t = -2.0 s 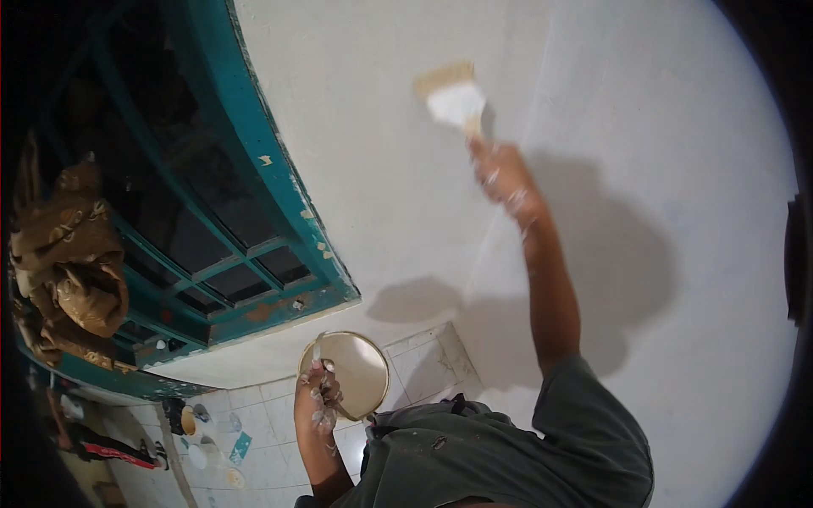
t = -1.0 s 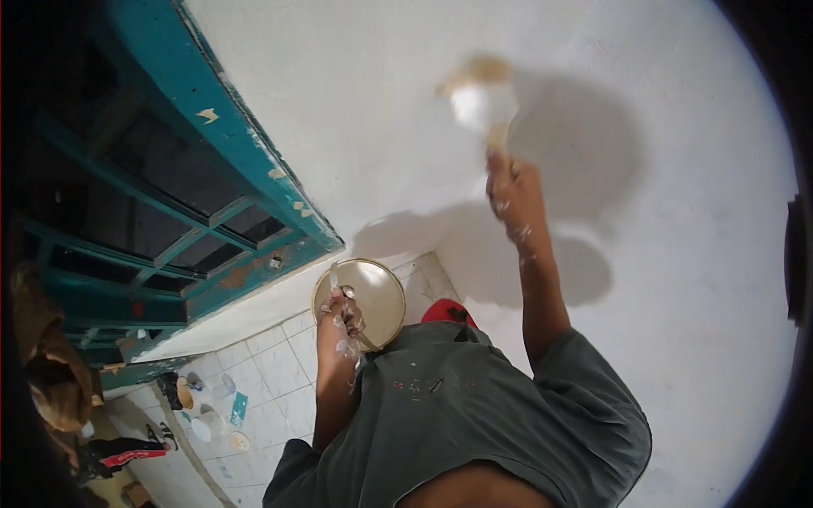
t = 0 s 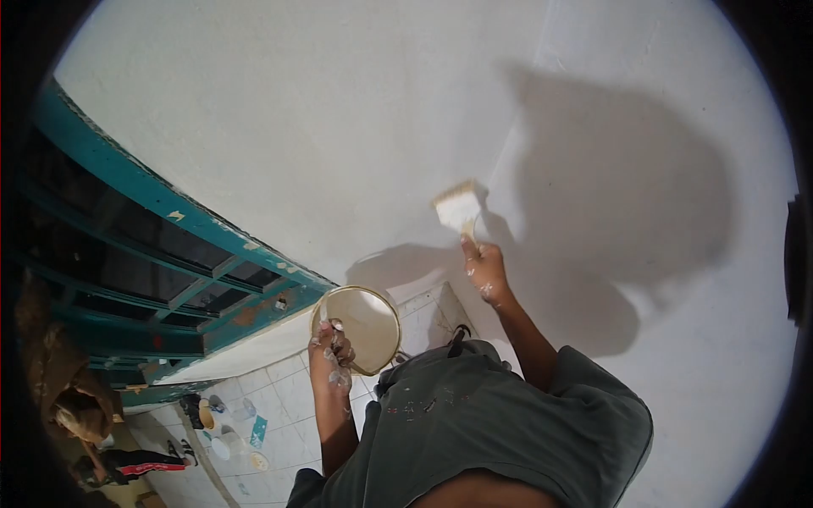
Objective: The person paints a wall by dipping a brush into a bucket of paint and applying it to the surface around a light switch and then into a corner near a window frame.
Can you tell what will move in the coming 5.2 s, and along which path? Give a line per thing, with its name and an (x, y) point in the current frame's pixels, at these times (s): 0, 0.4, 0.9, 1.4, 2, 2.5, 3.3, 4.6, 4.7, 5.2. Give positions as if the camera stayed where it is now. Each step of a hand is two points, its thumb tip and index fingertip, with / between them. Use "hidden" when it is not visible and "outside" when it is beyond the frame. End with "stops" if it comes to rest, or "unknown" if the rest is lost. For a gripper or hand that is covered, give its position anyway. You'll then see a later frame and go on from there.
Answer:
wide white paintbrush: (459, 211) (469, 216) (473, 206) (481, 149) (491, 155) hidden hidden hidden hidden (305, 40)
small paint bucket: (357, 330) (361, 327) (362, 335) (352, 339) (339, 352) (355, 360) (354, 344) (339, 361) (340, 360) (330, 370)
left hand: (326, 319)/(339, 327) (329, 316)/(343, 324) (330, 323)/(343, 331) (322, 328)/(339, 336) (316, 335)/(332, 345) (316, 333)/(332, 332) (331, 322)/(341, 331) (310, 340)/(321, 338) (310, 339)/(322, 335) (305, 347)/(317, 346)
right hand: (463, 239)/(468, 264) (470, 242)/(473, 263) (476, 230)/(480, 252) (483, 187)/(487, 212) (505, 185)/(510, 219) unknown

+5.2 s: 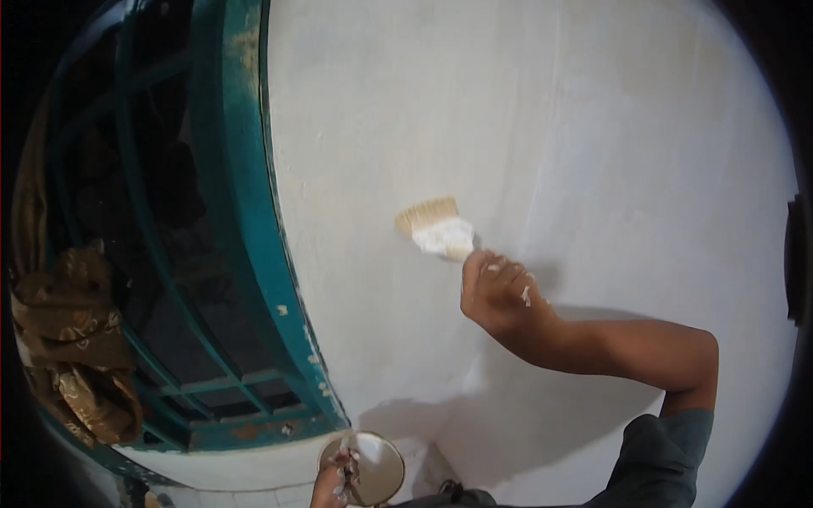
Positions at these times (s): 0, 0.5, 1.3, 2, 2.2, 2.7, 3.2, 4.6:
wide white paintbrush: (443, 235) (383, 422) outside outside outside outside outside outside
small paint bucket: (363, 469) (329, 467) outside outside outside outside outside outside
left hand: (344, 447)/(353, 449) (317, 459)/(332, 471) outside outside outside outside outside outside
right hand: (508, 263)/(504, 263) (425, 425)/(426, 418) outside outside outside outside outside outside

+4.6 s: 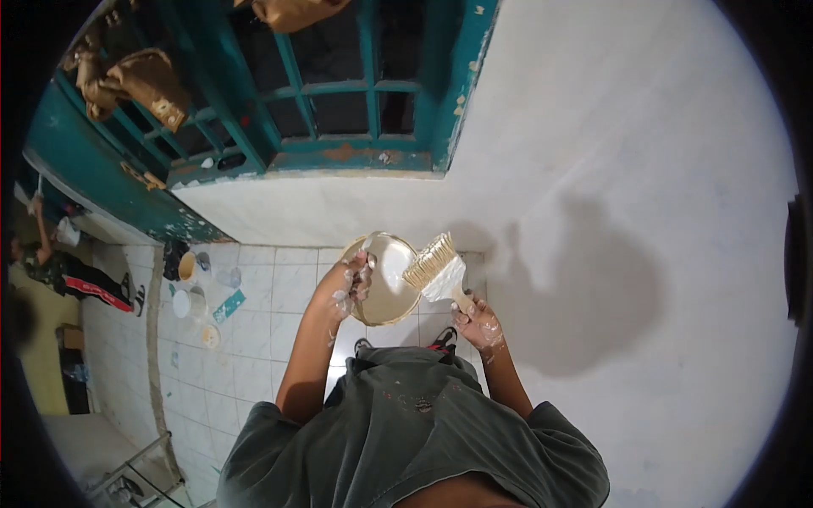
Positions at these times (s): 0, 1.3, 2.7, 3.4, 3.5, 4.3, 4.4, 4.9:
wide white paintbrush: (442, 277) (485, 156) (518, 172) (541, 185) (543, 176) (555, 167) (575, 145) (534, 201)
small paint bucket: (380, 278) (393, 210) (417, 172) (427, 166) (427, 166) (441, 171) (440, 170) (435, 175)
left hand: (365, 250)/(372, 263) (393, 191)/(401, 204) (401, 147)/(404, 157) (410, 141)/(412, 152) (410, 140)/(413, 150) (420, 144)/(422, 154) (421, 145)/(423, 155) (410, 151)/(415, 160)
right hand: (472, 309)/(468, 296) (496, 181)/(485, 193) (518, 189)/(511, 197) (540, 198)/(535, 205) (543, 191)/(539, 199) (554, 185)/(551, 194) (577, 169)/(571, 178) (532, 213)/(529, 222)

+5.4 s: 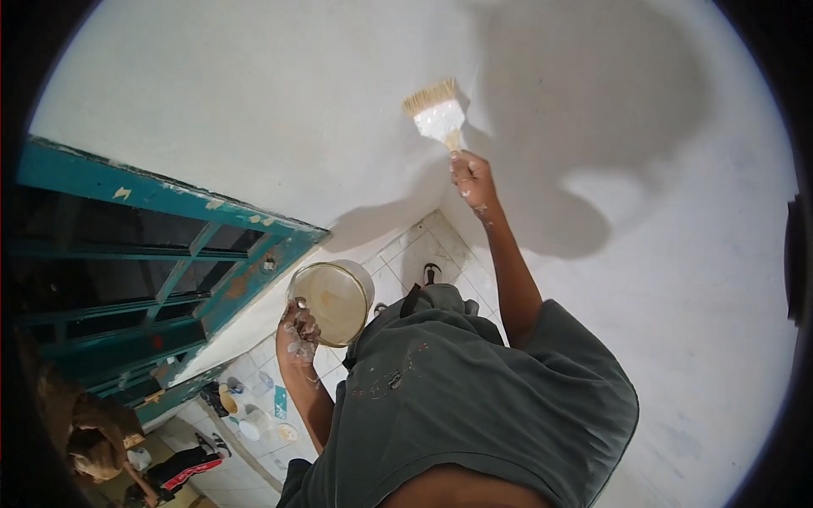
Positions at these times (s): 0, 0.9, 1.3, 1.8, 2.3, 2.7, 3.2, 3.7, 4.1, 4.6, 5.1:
wide white paintbrush: (438, 119) (527, 72) (495, 150) hidden (535, 90) hidden (525, 71) hidden hidden hidden (393, 250)
small paint bucket: (330, 302) (374, 284) (358, 295) (343, 309) (326, 313) (319, 314) (331, 305) (339, 304) (361, 293) (344, 299) (321, 303)
left hand: (290, 300)/(300, 307) (327, 271)/(339, 279) (315, 277)/(328, 288) (309, 282)/(322, 295) (303, 284)/(316, 300) (302, 289)/(314, 302) (308, 283)/(321, 298) (329, 271)/(340, 288) (339, 259)/(352, 278) (318, 270)/(335, 288) (300, 285)/(317, 298)
right hand: (458, 159)/(459, 179) (526, 121)/(530, 132) (500, 179)/(502, 183) outside/(655, 26) (541, 135)/(547, 147) unknown

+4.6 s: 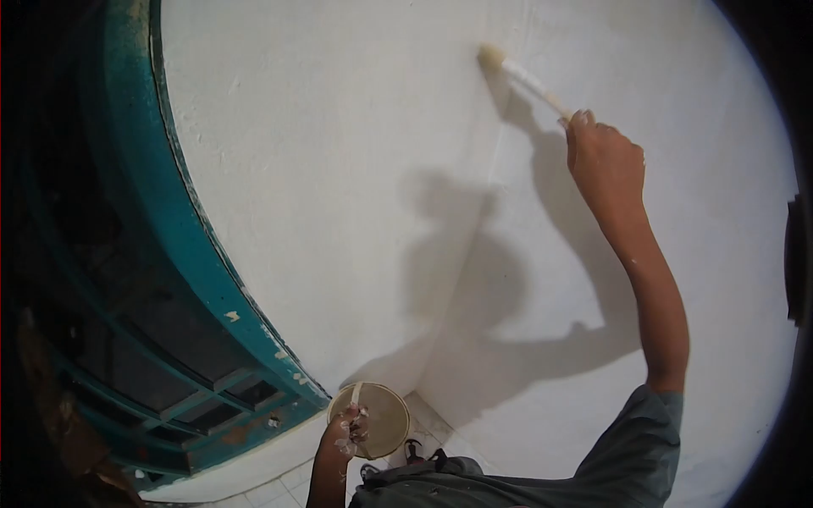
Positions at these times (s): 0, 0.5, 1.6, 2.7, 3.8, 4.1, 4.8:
wide white paintbrush: (521, 79) (408, 381) (339, 417) (385, 420) (384, 429) (387, 429) (396, 389)
small paint bucket: (370, 420) (358, 420) (341, 444) (335, 443) (349, 438) stops
left hand: (352, 402)/(363, 415) (345, 408)/(354, 418) (324, 426)/(336, 436) (321, 427)/(333, 436) (333, 419)/(345, 431) (342, 416)/(353, 429) (333, 424)/(344, 435)
right hand: (565, 142)/(572, 143) (446, 387)/(454, 384) (352, 443)/(352, 441) (424, 422)/(416, 409) (416, 441)/(410, 436) (418, 440)/(413, 437) (426, 415)/(422, 418)

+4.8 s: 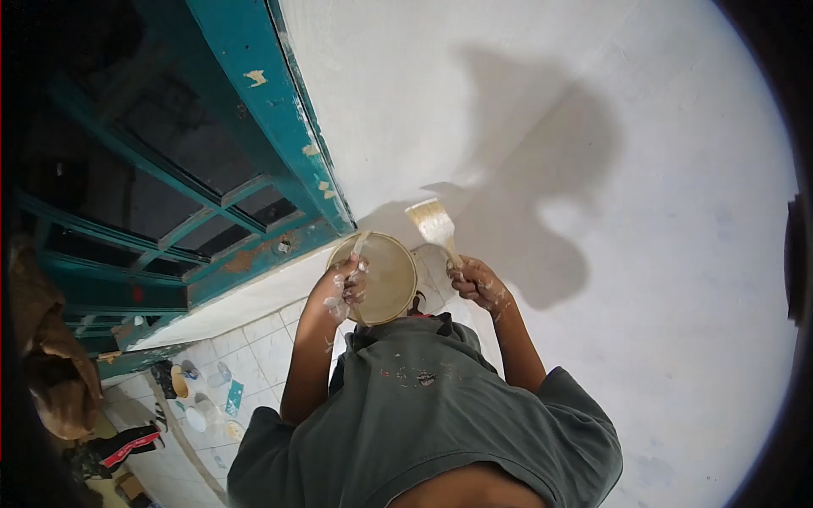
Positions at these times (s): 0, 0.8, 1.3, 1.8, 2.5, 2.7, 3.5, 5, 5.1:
wide white paintbrush: (436, 226) (469, 194) (468, 197) (469, 192) (460, 196) (465, 192) (470, 178) (424, 187) (408, 219)
small paint bucket: (372, 278) (365, 283) (369, 277) (363, 275) (360, 283) (361, 283) (360, 281) (354, 276) (347, 281)
left hand: (352, 252)/(362, 269) (337, 264)/(346, 276) (339, 264)/(347, 275) (331, 268)/(338, 276) (326, 273)/(333, 281) (328, 272)/(335, 281) (328, 273)/(336, 280) (325, 275)/(335, 282) (320, 280)/(330, 286)
right hand: (460, 266)/(455, 269) (481, 220)/(477, 229) (480, 217)/(476, 227) (479, 212)/(475, 224) (467, 215)/(465, 227) (474, 206)/(474, 221) (476, 193)/(478, 212) (427, 202)/(425, 218) (414, 219)/(415, 233)

